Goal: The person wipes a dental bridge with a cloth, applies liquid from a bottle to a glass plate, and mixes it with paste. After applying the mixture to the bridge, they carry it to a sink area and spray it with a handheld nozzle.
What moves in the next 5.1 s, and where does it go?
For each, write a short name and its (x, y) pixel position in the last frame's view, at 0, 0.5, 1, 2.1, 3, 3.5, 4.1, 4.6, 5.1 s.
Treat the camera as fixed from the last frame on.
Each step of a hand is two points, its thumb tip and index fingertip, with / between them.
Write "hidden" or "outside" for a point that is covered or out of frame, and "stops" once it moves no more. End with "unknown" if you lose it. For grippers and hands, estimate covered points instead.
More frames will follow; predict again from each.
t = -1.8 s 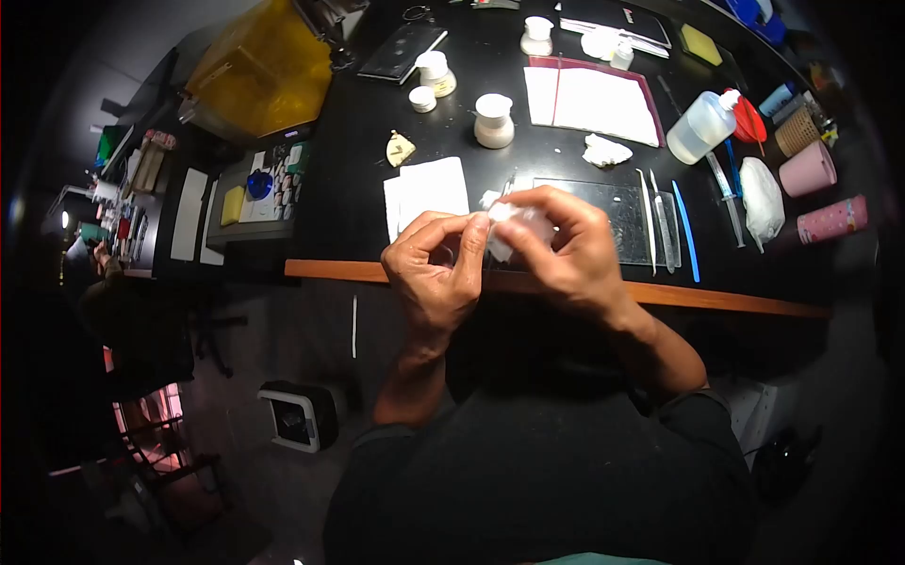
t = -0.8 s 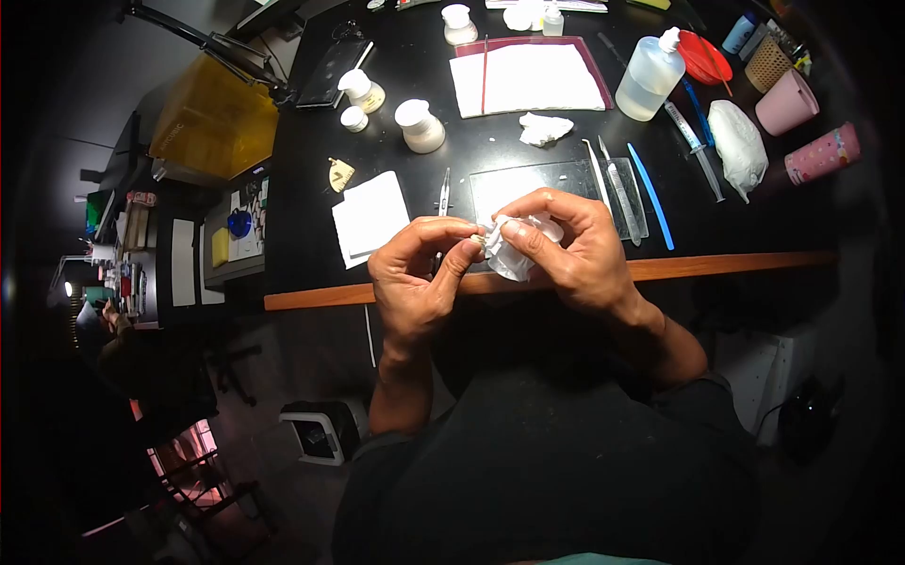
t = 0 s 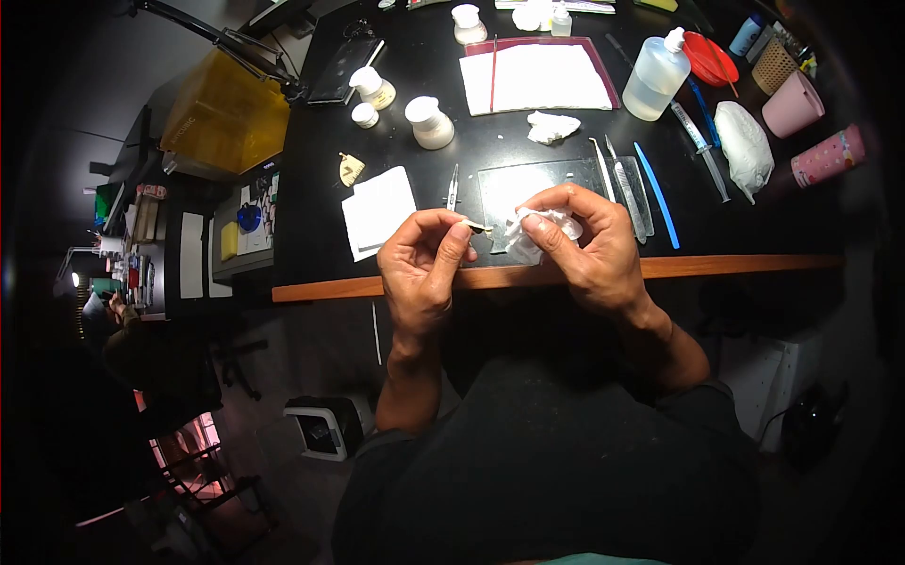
small dental bridge: (478, 226) (474, 236) (479, 234) (486, 247) (442, 222) (410, 239) (376, 259) (379, 265) (423, 241)
crumpled white wiping tissue: (542, 233) (514, 245) (525, 245) (527, 262) (702, 193) (697, 187) stops
metal tweezers: (452, 191) (452, 191) (452, 191) (452, 191) (452, 191) (452, 191) (452, 191) (410, 211) (438, 240)
left hand: (463, 228)/(463, 220) (457, 229)/(458, 240) (450, 231)/(462, 225) (481, 255)/(473, 233) (441, 230)/(435, 214) (381, 241)/(376, 232) (371, 256)/(359, 238) (386, 275)/(375, 257) (420, 252)/(411, 245)
right hand: (525, 223)/(521, 214) (498, 246)/(495, 229) (505, 242)/(500, 236) (513, 268)/(504, 256) (697, 190)/(700, 172) (715, 185)/(728, 163) (461, 267)/(456, 235) (451, 221)/(444, 202) (470, 253)/(489, 253)

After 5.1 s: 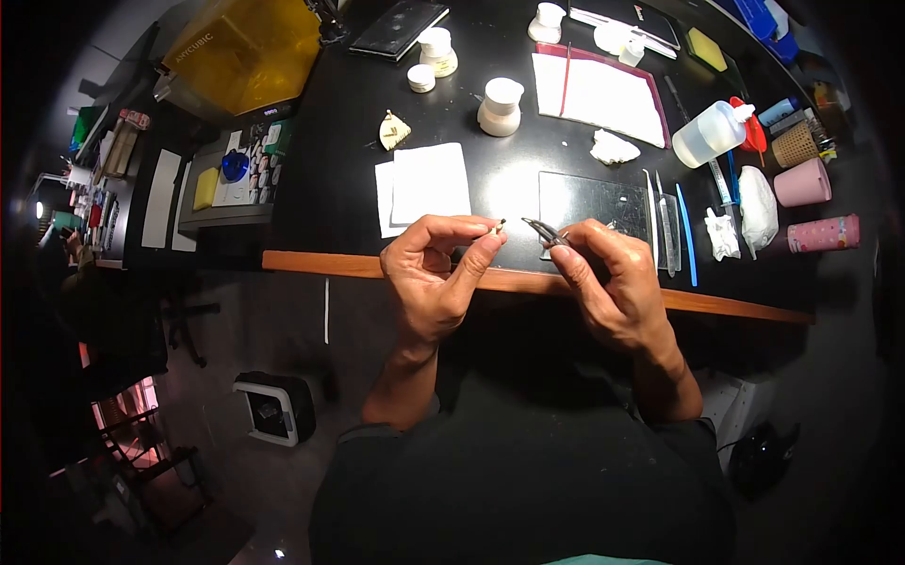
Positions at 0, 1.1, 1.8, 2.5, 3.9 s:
small dental bridge: (498, 227) (531, 250) (533, 259) (543, 277) (547, 288)
metal tweezers: (546, 233) (543, 259) (558, 257) (564, 270) (575, 284)
left hand: (490, 239)/(484, 229) (517, 256)/(526, 244) (524, 262)/(528, 252) (538, 277)/(552, 267) (542, 283)/(558, 282)
right hand: (552, 252)/(563, 256) (550, 264)/(572, 290) (571, 262)/(611, 275) (578, 280)/(609, 286) (593, 286)/(597, 297)

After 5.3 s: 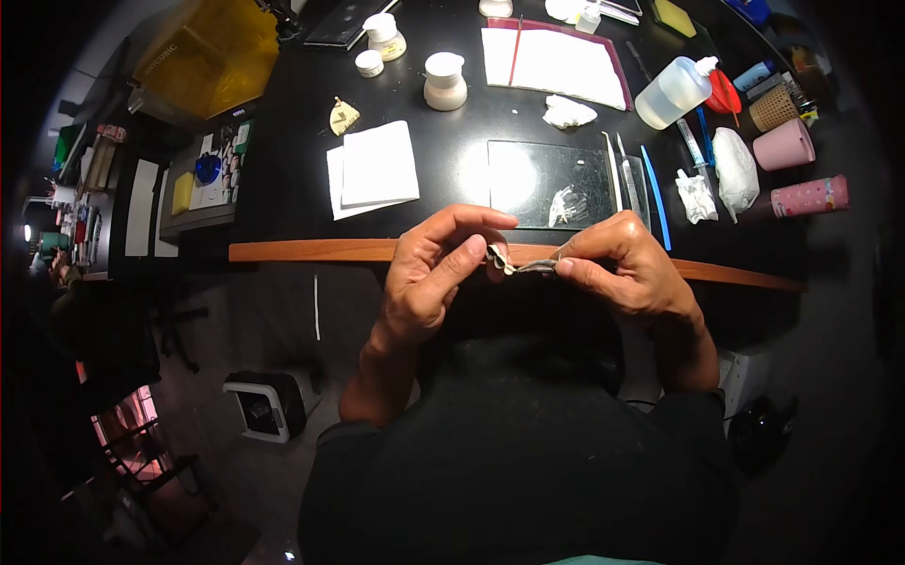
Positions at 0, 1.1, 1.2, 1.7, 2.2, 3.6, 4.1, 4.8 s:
metal tweezers: (537, 266) (710, 220) (701, 223) (709, 211) (701, 217) (714, 213) stops
powder jar with white flip lid: (444, 82) (444, 82) (444, 82) (444, 82) (444, 82) (444, 82) (442, 78) (466, 179)
white mixing spatula: (614, 175) (614, 175) (614, 175) (614, 175) (614, 175) (614, 175) (607, 167) (677, 150)
left hand: (478, 239)/(510, 221) (632, 220)/(656, 195) (657, 232)/(683, 207) (574, 219)/(595, 195) (159, 447)/(121, 338) unknown
right hand: (559, 267)/(557, 272) (714, 225)/(717, 247) (707, 225)/(712, 246) (710, 218)/(714, 217) (709, 231)/(718, 219) unknown

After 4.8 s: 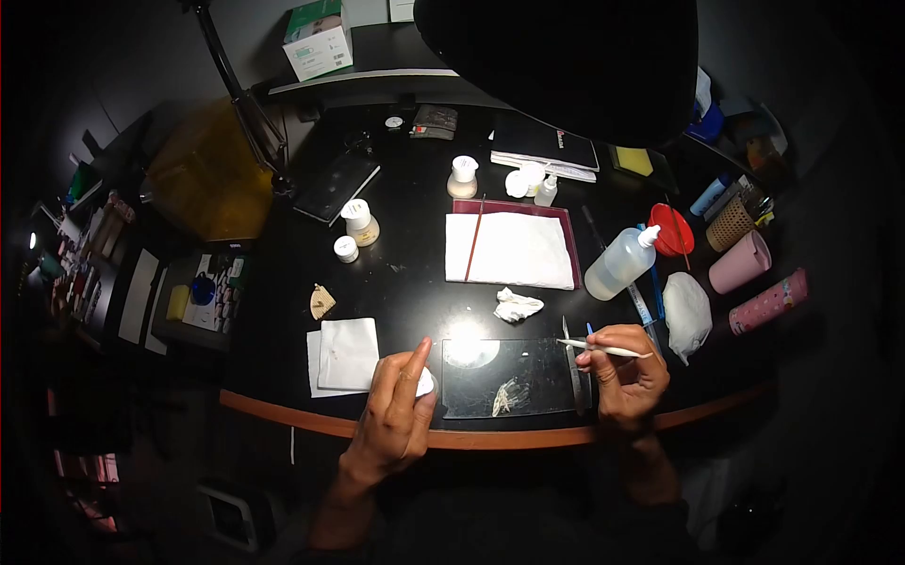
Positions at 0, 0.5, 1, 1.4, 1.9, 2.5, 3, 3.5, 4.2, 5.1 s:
powder jar with white flip lid: (421, 384) (412, 393) (424, 404) (449, 418) (460, 424) (461, 426) (458, 426) (462, 429) (459, 430) (419, 349)
white mixing spatula: (605, 349) (565, 376) (555, 395) (513, 365) (493, 368) (492, 375) (493, 376) (524, 384) (505, 392) (556, 430)
left hand: (427, 393)/(426, 343) (407, 394)/(414, 356) (409, 390)/(433, 368) (442, 386)/(458, 377) (449, 392)/(449, 354) (450, 400)/(443, 349) (443, 405)/(439, 351) (448, 426)/(443, 355) (446, 440)/(437, 364) (434, 357)/(424, 306)
right hand: (593, 352)/(596, 342) (561, 379)/(564, 371) (540, 400)/(540, 389) (499, 365)/(494, 375) (484, 354)/(488, 380) (484, 356)/(484, 384) (491, 354)/(484, 381) (522, 372)/(509, 389) (504, 377)/(492, 400) (550, 431)/(550, 421)

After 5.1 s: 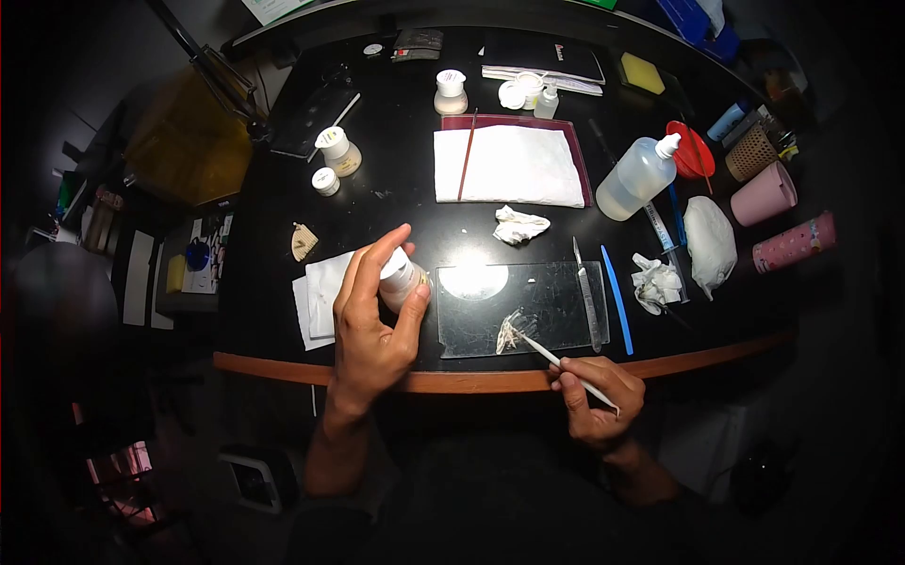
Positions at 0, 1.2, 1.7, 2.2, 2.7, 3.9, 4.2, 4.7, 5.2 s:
powder jar with white flip lid: (402, 281) (397, 194) stops
white mixing spatula: (568, 371) (549, 365) (552, 371) (556, 372) stops
translucent squeeze bottle: (636, 178) (636, 178) (646, 180) (618, 126) (369, 271) (389, 277) stops
small white bottle cap: (674, 137) (674, 137) (674, 137) (638, 40) (328, 231) (359, 246) stops
left hand: (422, 289)/(405, 231) (418, 197)/(407, 142) (679, 173)/(662, 103) (673, 144)/(663, 41) (399, 267)/(341, 205) (377, 247)/(354, 235) (380, 248)/(356, 228) (379, 253)/(364, 224) (377, 255)/(361, 227)
right hand: (561, 373)/(561, 362) (555, 392)/(554, 377) (555, 386)/(556, 376) stops

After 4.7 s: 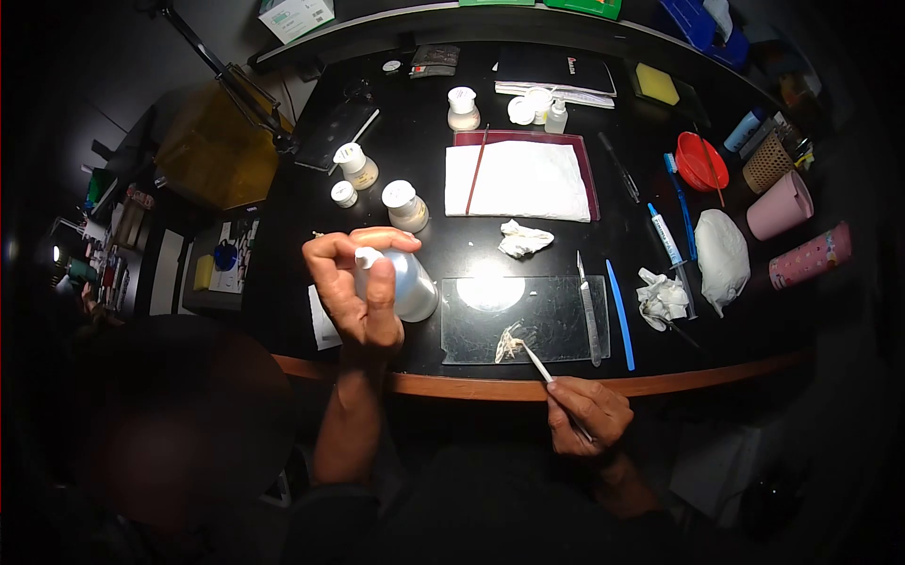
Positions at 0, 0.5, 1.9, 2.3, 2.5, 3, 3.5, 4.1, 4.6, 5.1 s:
translucent squeeze bottle: (402, 285) (400, 286) (395, 279) (395, 280) (405, 295) (438, 346) (450, 342) (453, 342) (403, 299) (390, 253)
small white bottle cap: (362, 254) (362, 254) (391, 187) stops
left hand: (378, 264)/(367, 237) (375, 265)/(363, 239) (333, 213)/(328, 177) (429, 322)/(383, 251) (447, 320)/(402, 253) (414, 371)/(460, 311) (426, 362)/(470, 306) (437, 363)/(472, 303) (424, 334)/(421, 255) (427, 269)/(383, 216)

